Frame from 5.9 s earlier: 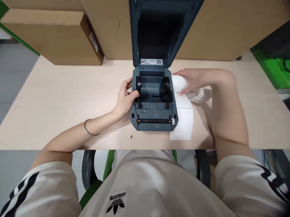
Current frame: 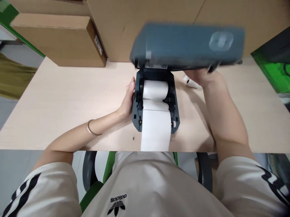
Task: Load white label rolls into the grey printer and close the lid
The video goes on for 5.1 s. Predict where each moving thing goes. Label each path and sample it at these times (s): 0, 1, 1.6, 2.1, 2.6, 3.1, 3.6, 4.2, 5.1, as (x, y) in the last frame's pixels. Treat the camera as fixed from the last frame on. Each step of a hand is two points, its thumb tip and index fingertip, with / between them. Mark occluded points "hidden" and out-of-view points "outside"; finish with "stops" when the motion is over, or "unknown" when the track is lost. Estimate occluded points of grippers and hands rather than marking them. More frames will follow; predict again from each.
large white label roll: (155, 90) (155, 90) (153, 90) (198, 64) (180, 82) (184, 85) stops
small white paper roll: (190, 82) (190, 82) (190, 82) (190, 82) (190, 82) (190, 82) (197, 76) (159, 85) (154, 99)
grey printer lid: (186, 46) (167, 31) (166, 35) stops
left hand: (134, 82)/(142, 77) (139, 98)/(139, 77) (138, 98)/(138, 79) (140, 97)/(139, 78) (138, 98)/(139, 77) (138, 97)/(139, 78) (138, 98)/(138, 78) (138, 98)/(136, 78) (142, 96)/(136, 75)
right hand: (183, 56)/(166, 43) (180, 40)/(177, 45) (152, 98)/(150, 85) (183, 83)/(192, 57) (174, 94)/(175, 80) (199, 82)/(210, 82) (190, 81)/(193, 82) (153, 94)/(150, 84) (162, 129)/(151, 128)

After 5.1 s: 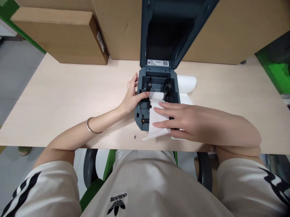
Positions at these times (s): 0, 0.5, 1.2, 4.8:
right hand: (164, 128)/(152, 127) (166, 141)/(151, 126) (169, 150)/(153, 126) (178, 60)/(182, 51)

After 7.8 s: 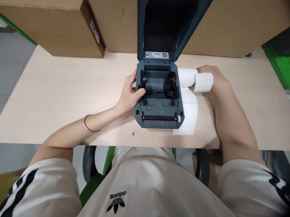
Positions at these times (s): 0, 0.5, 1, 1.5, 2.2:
large white label roll: (187, 77) (187, 77) (183, 78) (206, 76) (155, 81)
left hand: (143, 92)/(138, 69) (142, 89)/(138, 68) (141, 91)/(137, 68) (139, 86)/(138, 69) (140, 88)/(137, 69)
right hand: (188, 84)/(196, 81) (213, 52)/(200, 57) (177, 89)/(176, 76) (198, 95)/(188, 70) (152, 92)/(148, 77)

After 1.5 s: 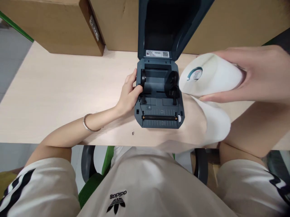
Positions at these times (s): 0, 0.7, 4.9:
large white label roll: (211, 75) (156, 80) hidden
grey printer lid: (168, 27) (168, 27) (168, 87)
right hand: (199, 94)/(190, 70) (153, 91)/(148, 76) (181, 90)/(171, 44)

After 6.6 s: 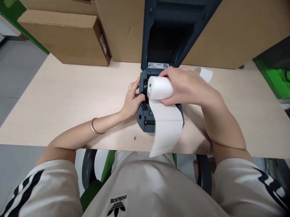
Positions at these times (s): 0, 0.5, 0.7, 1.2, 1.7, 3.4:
large white label roll: (161, 88) (196, 83) (182, 87) (187, 88) stops
small white paper roll: (204, 74) (204, 74) (204, 74) (204, 74) (220, 63) (157, 100)
right hand: (161, 100)/(157, 81) (191, 97)/(195, 75) (179, 98)/(179, 83) (206, 83)/(212, 78) (212, 71)/(209, 66) (168, 132)/(154, 131)

